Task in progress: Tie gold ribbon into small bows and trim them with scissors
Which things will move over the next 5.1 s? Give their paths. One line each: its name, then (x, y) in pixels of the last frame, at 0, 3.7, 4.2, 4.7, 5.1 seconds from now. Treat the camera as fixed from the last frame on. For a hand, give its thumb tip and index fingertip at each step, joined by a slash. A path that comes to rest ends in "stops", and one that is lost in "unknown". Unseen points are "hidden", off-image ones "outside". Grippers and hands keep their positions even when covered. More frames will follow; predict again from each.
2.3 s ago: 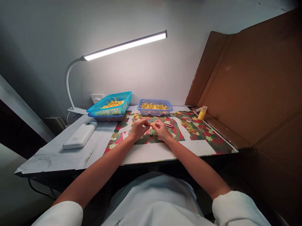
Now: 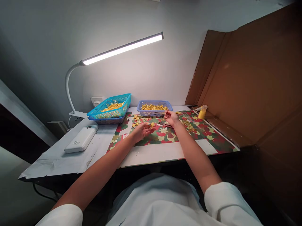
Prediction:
small gold ribbon bow: (153, 125) (154, 139) stops
right hand: (165, 108)/(168, 111) (153, 118)/(151, 119) (149, 114)/(147, 112) (152, 121)/(150, 122) (156, 120)/(154, 121)

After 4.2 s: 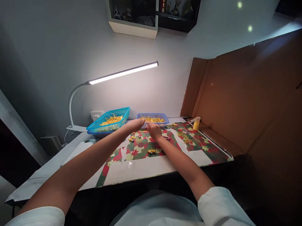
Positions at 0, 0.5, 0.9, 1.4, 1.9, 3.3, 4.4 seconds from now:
short gold ribbon piece: hidden hidden hidden hidden (140, 131) (145, 132) (147, 133)
left hand: (142, 128)/(144, 126) (144, 133)/(145, 138) (147, 133)/(148, 139) (142, 132)/(142, 135) (141, 133)/(141, 137) (146, 132)/(145, 130) (149, 133)/(148, 131)
right hand: (147, 127)/(145, 125) (150, 133)/(149, 135) (154, 133)/(152, 133) (156, 133)/(154, 135) (151, 134)/(150, 137) (146, 134)/(149, 134) (148, 132)/(149, 132)

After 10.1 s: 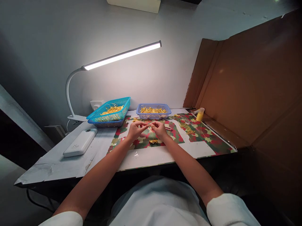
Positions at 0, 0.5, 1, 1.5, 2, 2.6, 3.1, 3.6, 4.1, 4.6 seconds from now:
small gold ribbon bow: (153, 142) (153, 142) (153, 142) (153, 142) (153, 141) (149, 131) (152, 132) (152, 131) (152, 129) (152, 128)
left hand: (149, 125)/(148, 126) (148, 125)/(147, 125) (150, 125)/(148, 126) (153, 140)/(147, 142) (154, 142)/(147, 141) (150, 129)/(145, 130) (151, 133)/(147, 133) (152, 132)/(148, 135) (150, 130)/(148, 134) (151, 128)/(149, 131)
right hand: (150, 124)/(150, 126) (150, 125)/(149, 126) (151, 125)/(151, 128) (151, 125)/(152, 127) (152, 125)/(152, 127) (156, 126)/(157, 126) (153, 132)/(154, 131) (153, 131)/(155, 132) (153, 129)/(156, 131) (153, 127)/(155, 129)

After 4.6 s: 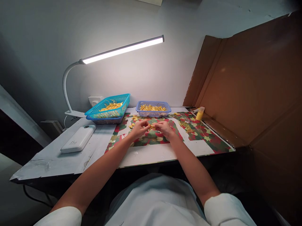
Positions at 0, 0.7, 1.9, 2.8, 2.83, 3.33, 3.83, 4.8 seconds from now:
small gold ribbon bow: (152, 126) (151, 126) (150, 127) (152, 129) (152, 129) (154, 132) (154, 132) (152, 123)
left hand: (151, 126)/(148, 128) (154, 128)/(151, 125) (151, 129)/(148, 132) (153, 131)/(149, 132) (153, 131)/(149, 132) (153, 133)/(151, 134) (153, 133)/(150, 133) (150, 125)/(147, 125)
right hand: (153, 125)/(155, 127) (153, 125)/(154, 128) (152, 126)/(152, 129) (150, 121)/(152, 123) (150, 120)/(152, 122) (153, 118)/(154, 120) (159, 107)/(160, 109) (158, 130)/(162, 132)

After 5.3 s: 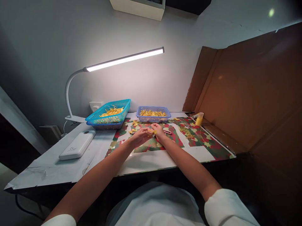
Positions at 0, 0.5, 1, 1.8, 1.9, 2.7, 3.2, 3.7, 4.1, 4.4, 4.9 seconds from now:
left hand: (153, 134)/(149, 133) (149, 128)/(147, 128) (149, 128)/(147, 129) (149, 129)/(147, 129) (149, 129)/(147, 129) (150, 133)/(147, 131) stops
right hand: (150, 123)/(152, 127) (157, 129)/(158, 131) (155, 134)/(157, 137) (155, 134)/(157, 137) (155, 134)/(157, 137) (154, 135)/(156, 139) (154, 136)/(156, 140) (153, 136)/(155, 139) (154, 136)/(156, 139) (155, 136)/(157, 139) (155, 136)/(158, 139)

